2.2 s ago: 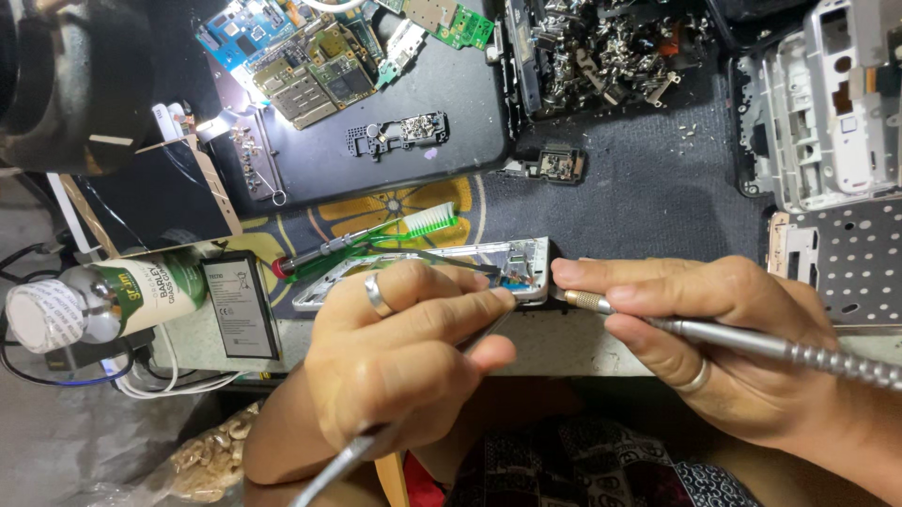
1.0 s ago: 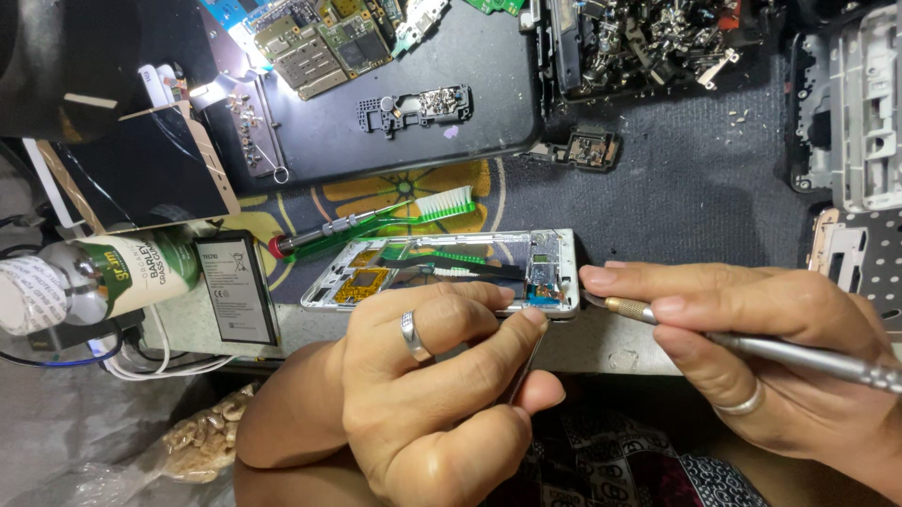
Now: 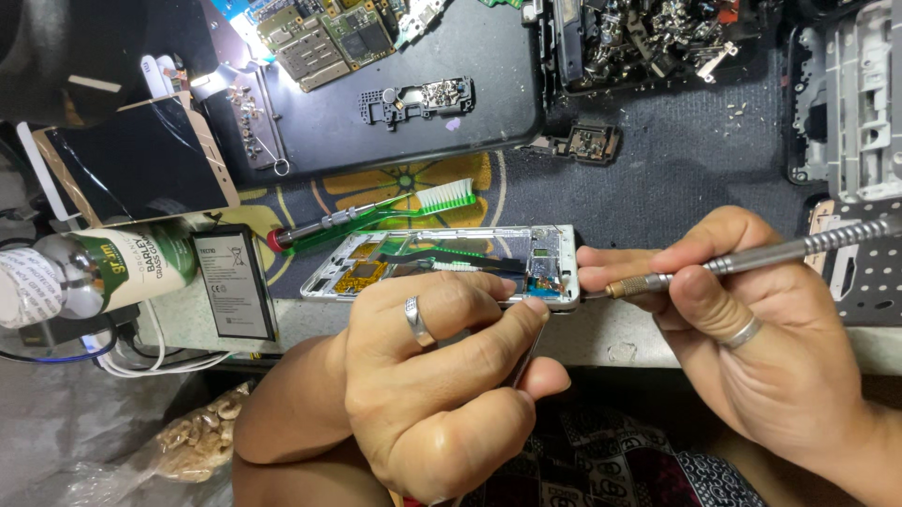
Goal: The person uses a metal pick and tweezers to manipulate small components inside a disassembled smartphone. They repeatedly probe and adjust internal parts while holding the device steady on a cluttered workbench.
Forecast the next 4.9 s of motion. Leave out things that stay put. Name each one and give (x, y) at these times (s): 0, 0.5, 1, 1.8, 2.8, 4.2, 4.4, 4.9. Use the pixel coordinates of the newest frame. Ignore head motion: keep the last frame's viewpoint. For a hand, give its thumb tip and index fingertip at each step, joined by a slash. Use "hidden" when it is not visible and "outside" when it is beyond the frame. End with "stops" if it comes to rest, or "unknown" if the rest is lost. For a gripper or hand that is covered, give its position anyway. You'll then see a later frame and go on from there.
metal tweezers: (513, 383) (479, 445) (474, 441) (425, 431) (428, 432) (430, 431) (440, 446) (415, 427)
silver blade pick with brass collar: (747, 259) (745, 264) (749, 260) (776, 310) (765, 361) (760, 365) (757, 353) (746, 345)
left hand: (568, 343)/(507, 381) (571, 345)/(510, 384) (571, 348)/(508, 376) (568, 338)/(506, 342) (568, 341)/(500, 350) (563, 337)/(501, 349) (565, 345)/(504, 367) (559, 346)/(513, 341)
right hand: (696, 273)/(669, 269) (698, 280)/(669, 278) (696, 280)/(687, 267) (733, 316)/(698, 290) (687, 375)/(657, 325) (651, 364)/(630, 337) (653, 351)/(629, 324) (649, 355)/(617, 307)

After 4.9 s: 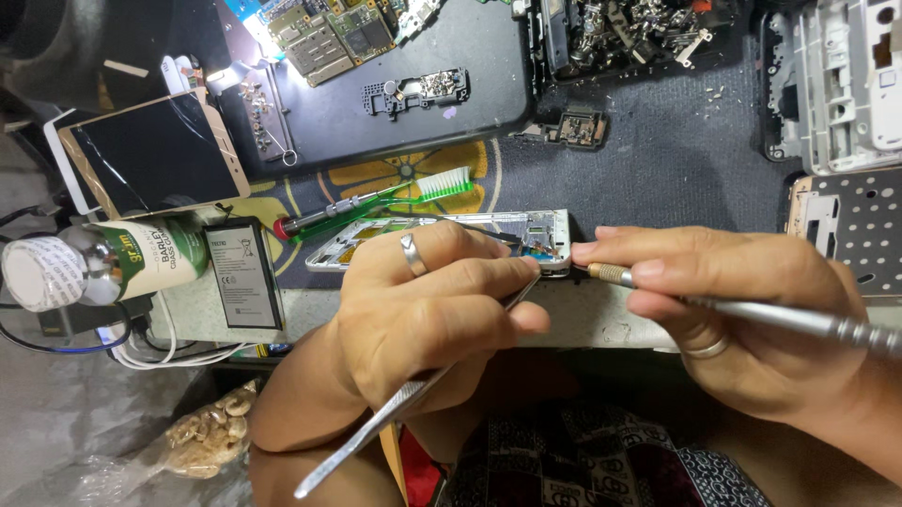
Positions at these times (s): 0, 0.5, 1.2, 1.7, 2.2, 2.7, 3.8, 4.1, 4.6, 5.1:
metal tweezers: (420, 384) (417, 386) (418, 380) (413, 384) (413, 376) (417, 373) (413, 353) (415, 371) (434, 400) (449, 405)
silver blade pick with brass collar: (736, 308) (737, 320) (745, 274) (743, 296) (746, 271) (736, 268) (847, 229) (677, 210) (612, 229) (596, 207)
left hand: (556, 310)/(511, 301) (554, 307)/(507, 300) (557, 308)/(505, 300) (557, 306)/(503, 301) (556, 308)/(504, 308) (556, 306)/(508, 305) (543, 290)/(506, 310) (548, 293)/(503, 305) (557, 315)/(496, 327) (560, 314)/(499, 336)
right hand: (644, 321)/(613, 281) (658, 324)/(641, 288) (647, 291)/(649, 255) (614, 282)/(642, 253) (611, 251)/(631, 236) (618, 250)/(637, 237) (791, 218)/(743, 218) (629, 248)/(599, 224) (572, 264)/(543, 246) (571, 251)/(569, 252)

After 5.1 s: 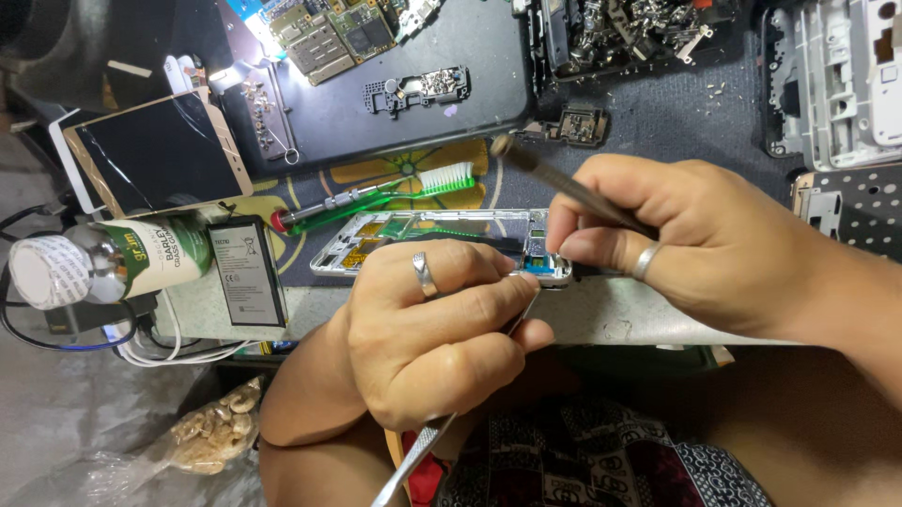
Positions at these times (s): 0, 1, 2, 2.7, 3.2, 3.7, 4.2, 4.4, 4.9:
metal tweezers: (451, 408) (413, 373) (410, 351) (414, 362) (410, 364) (402, 356) (417, 350) (392, 357) (422, 390)
silver blade pick with brass collar: (599, 206) (587, 165) (571, 171) (621, 217) (611, 233) (606, 250) (599, 260) (606, 249) (636, 256)
left hand: (563, 316)/(502, 339) (545, 316)/(512, 315) (553, 300)/(511, 299) (554, 295)/(508, 302) (556, 317)/(518, 310) (547, 319)/(503, 318) (546, 312)/(512, 309) (544, 296)/(505, 311) (546, 311)/(488, 323)
right hand: (574, 251)/(572, 251) (561, 221)/(563, 228) (562, 233)/(556, 239) (632, 248)/(574, 239) (627, 240)/(572, 236) (630, 233)/(573, 239) (617, 236)/(570, 237) (621, 236)/(569, 230) (630, 257)/(583, 242)

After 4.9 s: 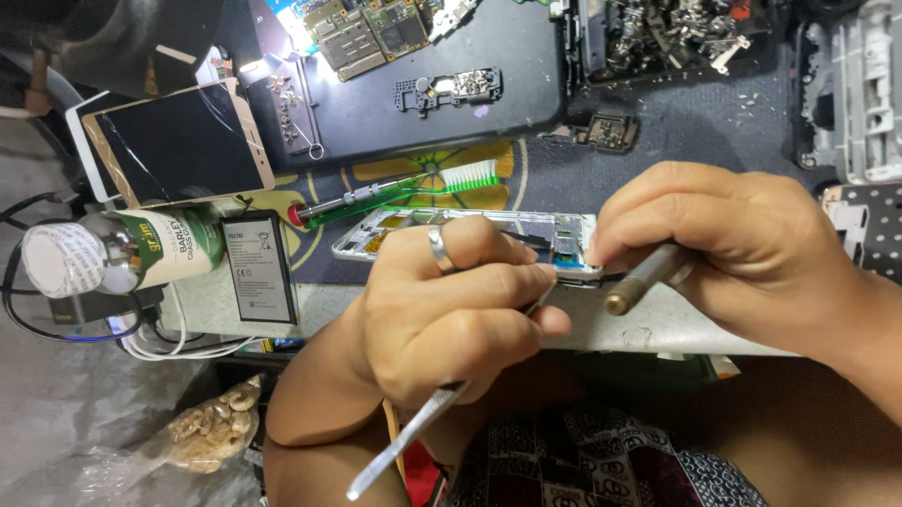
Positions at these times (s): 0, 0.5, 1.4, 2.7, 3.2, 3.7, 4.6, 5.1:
metal tweezers: (454, 387) (482, 391) (462, 368) (445, 351) (441, 344) (444, 344) (451, 344) (451, 366)
silver blade pick with brass collar: (662, 263) (682, 264) (650, 239) (656, 228) (669, 233) (641, 244) (663, 247) (652, 256)
left hand: (578, 313)/(524, 322) (569, 299)/(526, 326) (577, 308)/(529, 313) (573, 300)/(545, 291) (570, 294)/(532, 292) (572, 296)/(529, 292) (578, 292)/(541, 292) (580, 315)/(565, 305)
right hand: (654, 265)/(611, 248) (670, 271)/(617, 249) (633, 266)/(597, 242) (617, 253)/(590, 229) (638, 242)/(608, 223) (624, 259)/(604, 235) (609, 277)/(592, 256) (637, 280)/(598, 254)

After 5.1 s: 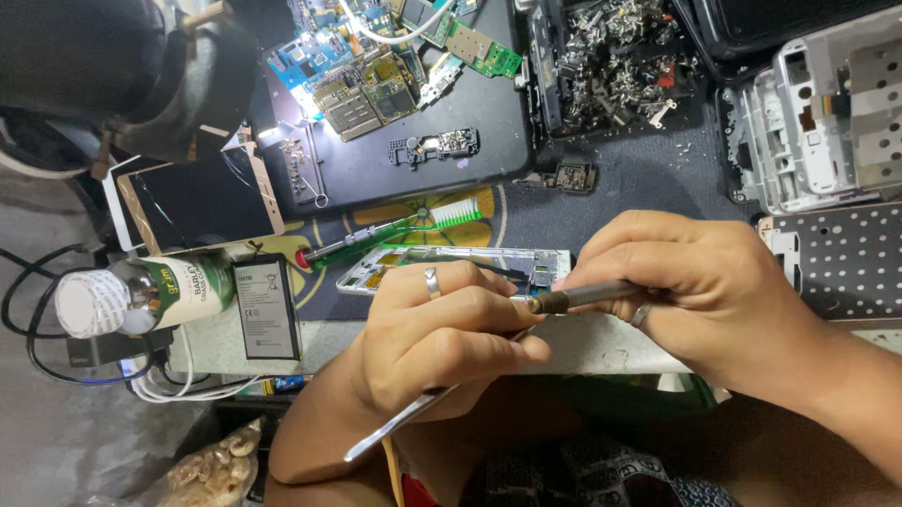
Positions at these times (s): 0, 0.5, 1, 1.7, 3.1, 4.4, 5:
white disassembled smartphone frame: (459, 276) (457, 271) (457, 280) (460, 279) (483, 282) (515, 307) (520, 326)
metal tweezers: (441, 390) (444, 391) (446, 385) (433, 414) (485, 464) (313, 358) (348, 363)
silver blade pick with brass collar: (617, 290) (621, 273) (598, 287) (676, 262) (706, 214) (715, 249) (785, 273)
left hand: (551, 342)/(536, 333) (541, 349)/(522, 338) (541, 339)/(527, 338) (547, 354)/(505, 347) (546, 371)/(533, 404) (357, 358)/(334, 336) (417, 348)/(388, 339)
right hand: (607, 312)/(570, 290) (589, 301)/(576, 286) (597, 296)/(568, 278) (627, 287)/(606, 273) (630, 254)/(610, 238) (603, 295)/(619, 275) (704, 280)/(658, 257)

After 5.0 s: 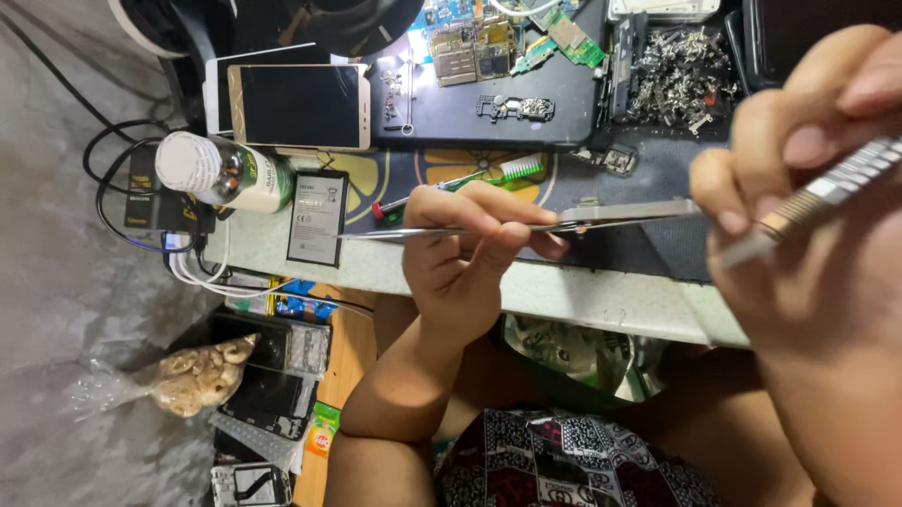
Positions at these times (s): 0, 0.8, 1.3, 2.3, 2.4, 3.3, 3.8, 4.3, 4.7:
white disassembled smartphone frame: (620, 214) (581, 213) (575, 224) (567, 235) (569, 236) (576, 237) (579, 245) (563, 254) (573, 249)
metal tweezers: (448, 232) (398, 251) (403, 261) (427, 281) (439, 261) (440, 247) (458, 225) (409, 374) (434, 271)
silver blade pick with brass collar: (853, 173) (751, 184) (762, 224) (741, 241) (742, 242) (757, 255) (759, 265) (742, 259) (748, 256)
left hand: (514, 230)/(488, 220) (474, 243)/(445, 234) (469, 253)/(442, 238) (548, 276)/(502, 256) (544, 265)/(504, 249) (557, 260)/(531, 258) (564, 263)/(524, 255) (538, 326)/(492, 324) (508, 281)/(476, 259)
right hand: (793, 173)/(746, 173) (765, 189)/(695, 197) (679, 245)/(689, 194) (680, 263)/(679, 209) (676, 263)/(680, 214) (698, 280)/(699, 223) (699, 282)/(684, 239) (671, 276)/(673, 242) (680, 276)/(678, 235)

